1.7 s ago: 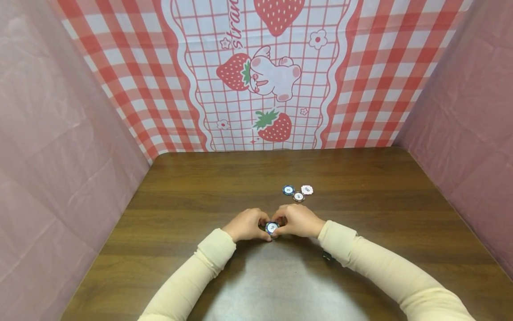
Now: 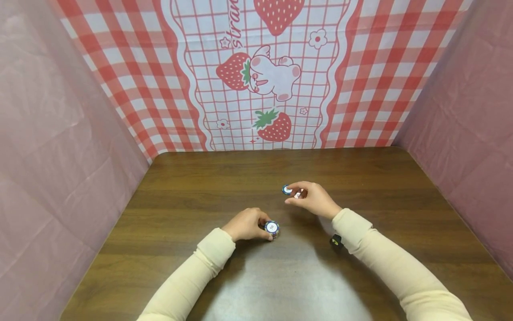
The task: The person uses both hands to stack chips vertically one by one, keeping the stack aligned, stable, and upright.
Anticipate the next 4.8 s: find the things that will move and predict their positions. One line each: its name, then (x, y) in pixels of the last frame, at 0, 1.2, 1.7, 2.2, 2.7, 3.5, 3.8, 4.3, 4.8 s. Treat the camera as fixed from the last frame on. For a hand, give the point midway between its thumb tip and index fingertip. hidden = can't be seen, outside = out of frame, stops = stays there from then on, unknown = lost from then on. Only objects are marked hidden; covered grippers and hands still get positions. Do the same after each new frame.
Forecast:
right hand: (291, 195) (309, 186) stops

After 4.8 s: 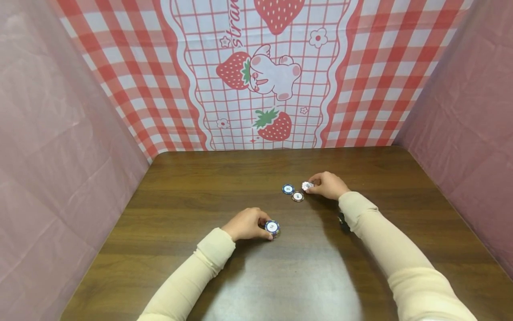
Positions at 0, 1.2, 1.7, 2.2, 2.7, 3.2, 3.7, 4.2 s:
white poker chip: (308, 186) (290, 192) (280, 205) (275, 216) (272, 224) stops
right hand: (312, 187) (295, 194) (286, 206) (280, 216) (276, 225) stops

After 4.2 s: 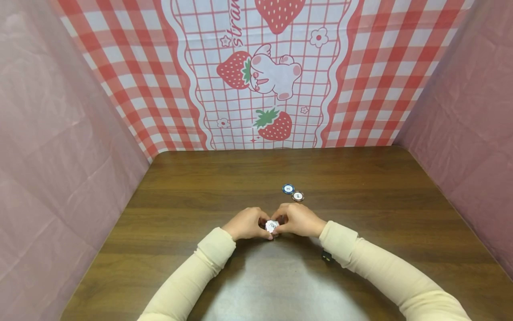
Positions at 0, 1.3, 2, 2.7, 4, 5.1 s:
right hand: (276, 227) (279, 213) (297, 188) (306, 191) (302, 195) (302, 198)

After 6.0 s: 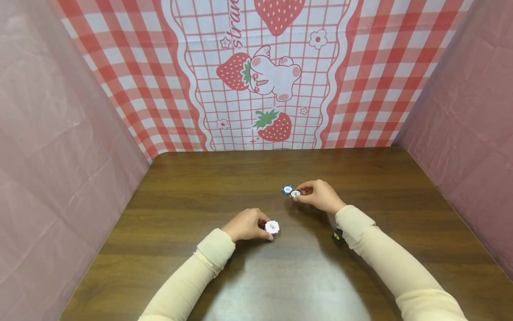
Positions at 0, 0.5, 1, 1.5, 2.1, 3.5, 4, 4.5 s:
brown poker chip: (296, 193) (289, 197) (278, 214) (273, 224) stops
right hand: (300, 195) (294, 199) (283, 215) (277, 225) (276, 227) (276, 215) (286, 189) (293, 184)

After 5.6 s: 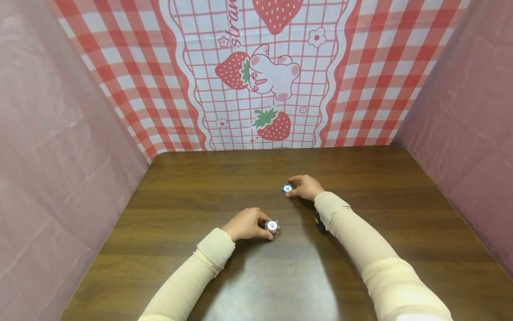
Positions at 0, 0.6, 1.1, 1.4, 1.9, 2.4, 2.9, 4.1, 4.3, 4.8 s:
blue poker chip: (287, 188) (287, 188) (287, 190) (289, 190) (292, 190) (290, 188) (288, 190) (276, 216) (275, 219) (273, 223)
right hand: (292, 187) (292, 188) (292, 189) (292, 190) (296, 190) (295, 189) (292, 190) (281, 217) (280, 219) (277, 223)

